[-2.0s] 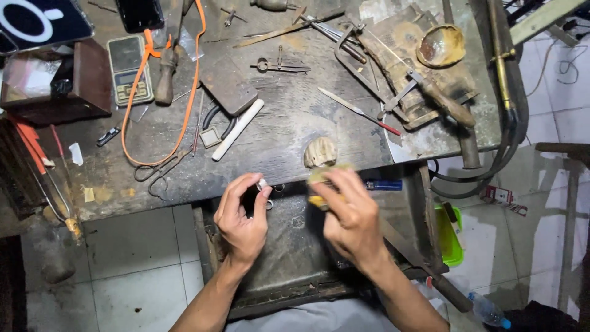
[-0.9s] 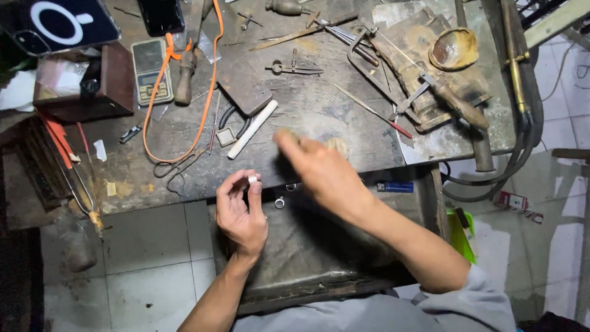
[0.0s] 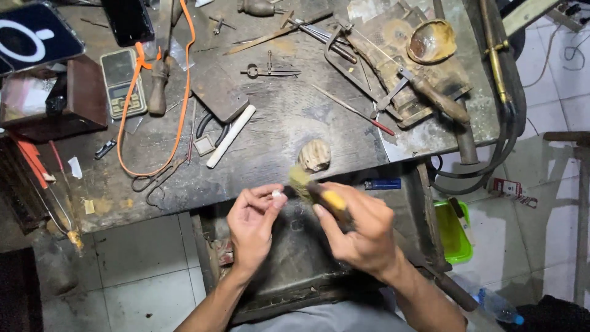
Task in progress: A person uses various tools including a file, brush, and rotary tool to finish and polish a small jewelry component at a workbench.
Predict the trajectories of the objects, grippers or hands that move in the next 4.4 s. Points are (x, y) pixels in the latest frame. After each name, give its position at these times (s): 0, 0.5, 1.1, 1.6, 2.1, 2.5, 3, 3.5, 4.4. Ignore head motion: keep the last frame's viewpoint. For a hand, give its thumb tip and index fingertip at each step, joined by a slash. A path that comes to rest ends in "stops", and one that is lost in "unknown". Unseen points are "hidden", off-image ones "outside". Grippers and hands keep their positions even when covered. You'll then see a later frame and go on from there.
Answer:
yellow-handled paintbrush: (318, 191) (321, 196) (353, 99) (341, 87) stops
silver ring: (277, 195) hidden hidden (292, 157) stops
silver rotary tool handpiece: hidden hidden hidden hidden hidden hidden (580, 160) (399, 142) (377, 150)
left hand: (280, 198)/(271, 202) (282, 195)/(293, 189) (307, 159)/(309, 151) (289, 155)/(287, 155) (280, 155)/(270, 187) (277, 153)/(261, 185) (276, 158)/(269, 175) (336, 175)/(323, 139) (276, 142)/(280, 152)
right hand: (322, 214)/(317, 201) (321, 207)/(329, 190) (353, 97)/(370, 98) unknown

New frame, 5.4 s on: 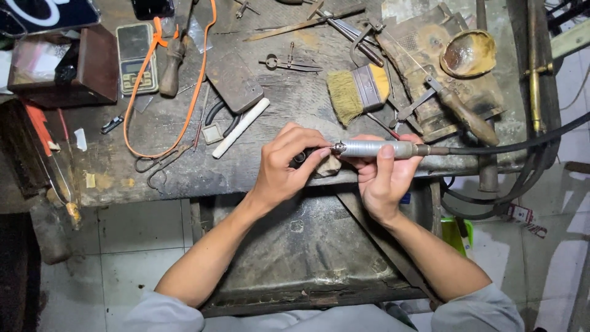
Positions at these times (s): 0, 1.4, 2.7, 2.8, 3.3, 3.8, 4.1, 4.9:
silver ring: (300, 158) (300, 158) hidden hidden hidden hidden hidden (312, 139)
silver rotary tool handpiece: (376, 149) (382, 148) (389, 144) (388, 145) (387, 145) (387, 146) (387, 144) (395, 147)
white stick: (241, 128) (267, 124) (306, 151) (304, 151) (304, 151) (304, 150) (304, 149) (249, 121)
left hand: (329, 148)/(330, 146) (271, 127)/(274, 112) (313, 154)/(315, 139) (313, 154)/(314, 141) (313, 155)/(314, 144) (310, 154)/(312, 143) (310, 153)/(312, 143) (314, 147)/(318, 129)
right hand: (391, 149)/(403, 139) (369, 147)/(401, 132) (387, 142)/(418, 133) (384, 145)/(414, 136) (383, 144)/(413, 134) (382, 144)/(413, 133) (384, 145)/(415, 136) (386, 141)/(426, 134)

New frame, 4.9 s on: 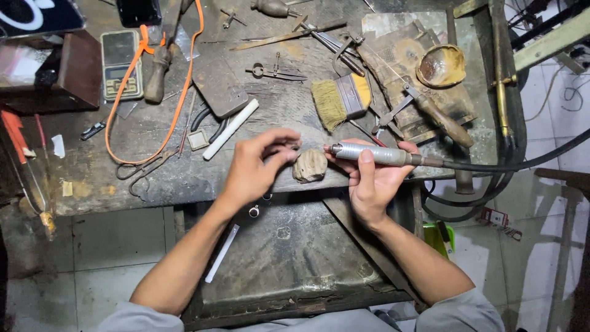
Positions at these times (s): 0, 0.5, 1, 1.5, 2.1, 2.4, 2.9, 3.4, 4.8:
silver ring: (294, 148) (317, 148) (317, 151) stops
silver rotary tool handpiece: (372, 154) (375, 168) (373, 169) (374, 168) (377, 160) (375, 161) (375, 161) (375, 168) (373, 160)
left hand: (296, 155)/(299, 137) (313, 149)/(318, 141) (314, 153)/(315, 149) (314, 153)/(315, 150) (315, 154)/(313, 153) (316, 155)/(314, 154) (316, 155)/(313, 154) (314, 152)/(316, 147) (316, 155)/(314, 154)
right hand: (364, 148)/(401, 142) (358, 162)/(402, 161) (360, 163)/(399, 164) (358, 163)/(399, 162) (352, 153)/(399, 148) (350, 152)/(399, 147) (348, 152)/(398, 149) (353, 157)/(399, 158) (346, 152)/(398, 147)

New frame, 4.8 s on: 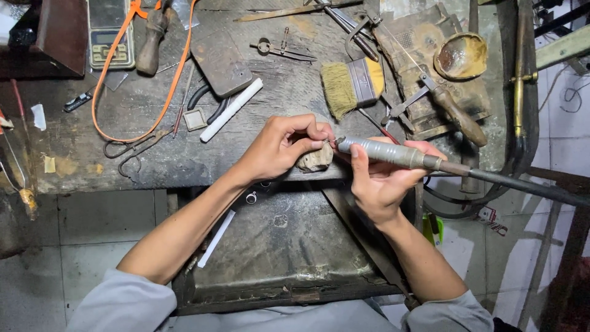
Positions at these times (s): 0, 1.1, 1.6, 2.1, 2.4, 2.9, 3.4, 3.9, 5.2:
silver rotary tool handpiece: (386, 153) (387, 152) (387, 152) (388, 152) (387, 151) (388, 151) (388, 150) (383, 154) (400, 156)
left hand: (325, 144)/(323, 143) (326, 145)/(324, 144) (326, 144)/(323, 144) (326, 145)/(323, 145) (326, 144)/(323, 144) (327, 145)/(322, 146) (326, 144)/(322, 145) (326, 143)/(322, 142) (312, 141)/(312, 111)
right hand: (357, 143)/(415, 141) (364, 145)/(416, 142) (362, 144)/(417, 143) (360, 145)/(416, 141) (354, 143)/(414, 139) (357, 142)/(411, 137) (358, 142)/(410, 137) (357, 143)/(406, 143) (378, 150)/(427, 147)

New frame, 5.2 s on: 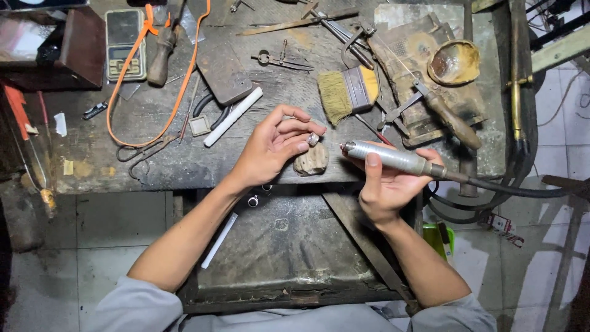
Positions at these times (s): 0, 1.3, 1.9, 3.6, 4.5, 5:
silver ring: (313, 139) hidden (291, 143) stops
silver rotary tool handpiece: (391, 159) (381, 167) (449, 174) hidden hidden hidden
left hand: (307, 145)/(306, 116) (332, 161)/(332, 159) (305, 219)/(294, 218) (281, 224)/(291, 223) (381, 315)/(414, 324) (313, 209)/(349, 206)
right hand: (369, 153)/(417, 150) (362, 166)/(407, 153) (459, 171)/(477, 154) unknown

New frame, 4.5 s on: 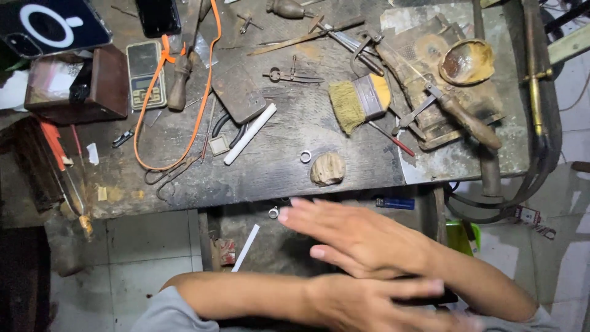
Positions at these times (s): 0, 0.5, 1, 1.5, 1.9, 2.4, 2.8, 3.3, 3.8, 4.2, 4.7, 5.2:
silver ring: (305, 156) (305, 156) (305, 157) hidden hidden hidden hidden (303, 157) (305, 156) (306, 155) (316, 127) (315, 130)
jeweler's saw with wooden handle: (434, 91) (434, 91) (435, 99) (349, 153) (312, 167) (286, 167) (285, 171) (289, 154) (327, 176) (385, 189) (365, 206) (366, 208)
left hand: (407, 320)/(442, 328) (331, 218)/(366, 214) (306, 159)/(301, 156) (367, 194)/(348, 108) (318, 191)/(338, 126) (284, 188)/(320, 142) (290, 186)/(322, 142) (302, 169)/(320, 118) (299, 150)/(314, 106) (310, 165)/(318, 145) (315, 137)/(314, 118) (314, 141)/(311, 122)
right hand: (320, 255)/(291, 214) (389, 127)/(385, 88) (423, 80)/(440, 76) (366, 141)/(372, 142) (414, 84)/(385, 109) (375, 130)/(372, 162) (371, 135)/(380, 166) (358, 139)/(356, 135) (323, 192)/(343, 134) (382, 205)/(387, 154) (365, 216)/(354, 179) (365, 218)/(355, 182)

